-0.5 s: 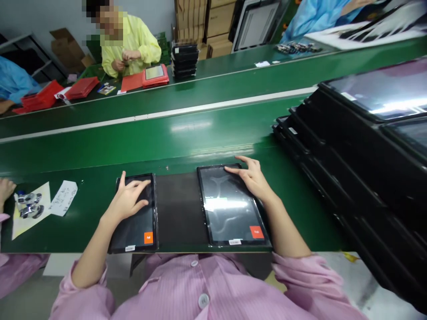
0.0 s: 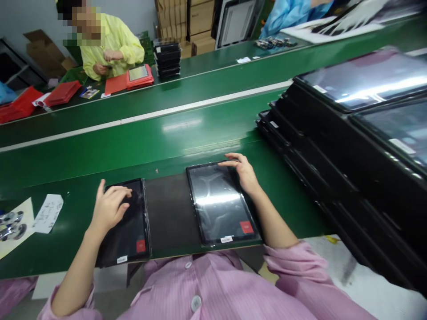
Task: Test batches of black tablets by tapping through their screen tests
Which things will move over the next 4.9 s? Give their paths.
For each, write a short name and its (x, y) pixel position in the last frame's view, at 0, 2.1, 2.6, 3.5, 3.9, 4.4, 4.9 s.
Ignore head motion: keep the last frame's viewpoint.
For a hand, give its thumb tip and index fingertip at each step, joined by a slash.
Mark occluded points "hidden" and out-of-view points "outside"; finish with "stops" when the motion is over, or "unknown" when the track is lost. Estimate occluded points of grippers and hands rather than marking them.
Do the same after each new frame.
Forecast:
right hand: (237, 164)/(220, 167) (215, 180)/(213, 164) (221, 144)/(224, 147) (236, 186)/(239, 174) (237, 188)/(238, 177) (234, 189)/(233, 182) (234, 189)/(231, 176)

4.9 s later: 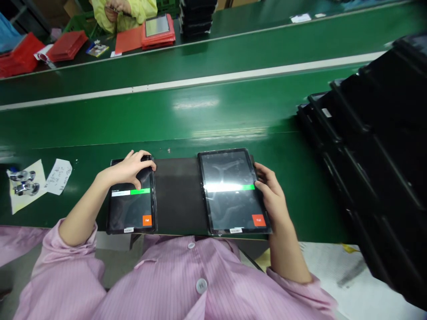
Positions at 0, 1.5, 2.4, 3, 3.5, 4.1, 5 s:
black tablet: (131, 196) (133, 195) (134, 194) (157, 192) stops
black tablet: (234, 191) (233, 192) (223, 191) (214, 189) stops
left hand: (141, 186)/(153, 171) (112, 200)/(114, 177) (114, 207)/(114, 177) (135, 201)/(134, 171) (138, 202)/(137, 170) (129, 184)/(134, 168) (176, 178)/(179, 158)
right hand: (255, 181)/(254, 166) (263, 202)/(256, 179) (251, 203)/(245, 177) (242, 201)/(237, 177) (239, 200)/(235, 177) (251, 181)/(245, 173) (234, 162)/(233, 157)

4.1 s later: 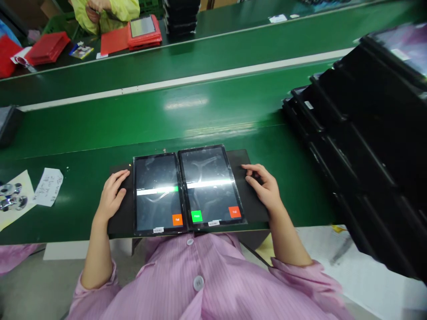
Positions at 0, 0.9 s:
left hand: (125, 189)/(130, 172) (173, 178)/(175, 158)
right hand: (246, 175)/(239, 167) (228, 158)/(227, 153)

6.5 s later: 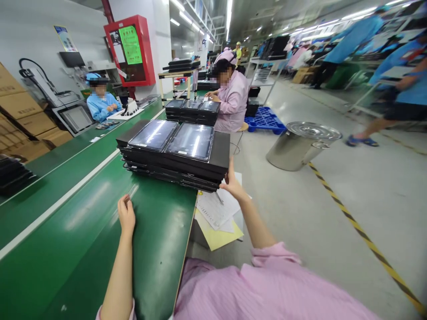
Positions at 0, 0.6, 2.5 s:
left hand: (129, 202)/(129, 196) (135, 205)/(135, 200) outside
right hand: (221, 175)/(227, 154) (213, 169)/(220, 164) (106, 233)/(101, 224)

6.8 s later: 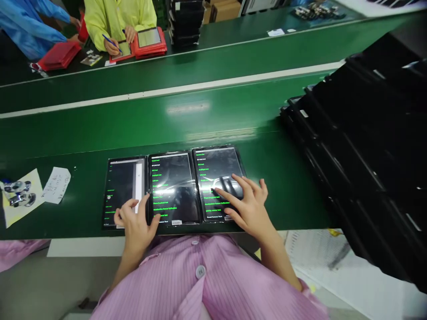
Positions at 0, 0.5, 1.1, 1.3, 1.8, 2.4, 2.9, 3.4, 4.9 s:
left hand: (157, 213)/(145, 196) (125, 212)/(110, 202) (160, 207)/(153, 194) (164, 201)/(159, 189) (160, 204)/(151, 186) (114, 203)/(107, 189) (130, 183)/(124, 170) (147, 179)/(140, 174) (137, 157)/(136, 150)
right hand: (223, 206)/(215, 191) (236, 201)/(238, 182) (220, 195)/(221, 181) (228, 194)/(234, 180) (233, 194)/(243, 180) (230, 192)/(239, 174) (195, 176)/(194, 167) (176, 176)/(177, 160) (237, 151)/(235, 139)

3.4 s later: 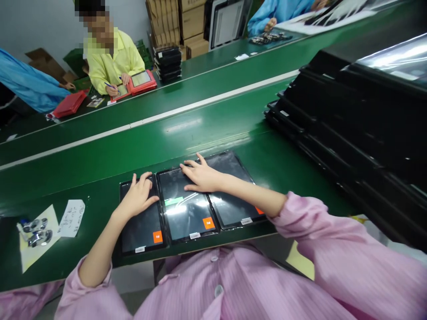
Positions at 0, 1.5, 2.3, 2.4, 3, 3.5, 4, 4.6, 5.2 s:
left hand: (159, 198)/(151, 193) (146, 178)/(144, 172) (170, 162)/(164, 175) (185, 161)/(179, 172) (202, 168)/(195, 160) (188, 171)/(189, 157) (147, 181)/(149, 173) (128, 242)/(145, 229) (142, 229)/(146, 212)
right hand: (185, 190)/(183, 175) (236, 158)/(232, 148) (243, 137)/(234, 139) (242, 138)/(232, 141) (235, 141)/(228, 156) (220, 158)/(222, 155) (226, 149)/(224, 156) (205, 238)/(194, 209) (213, 206)/(208, 186)

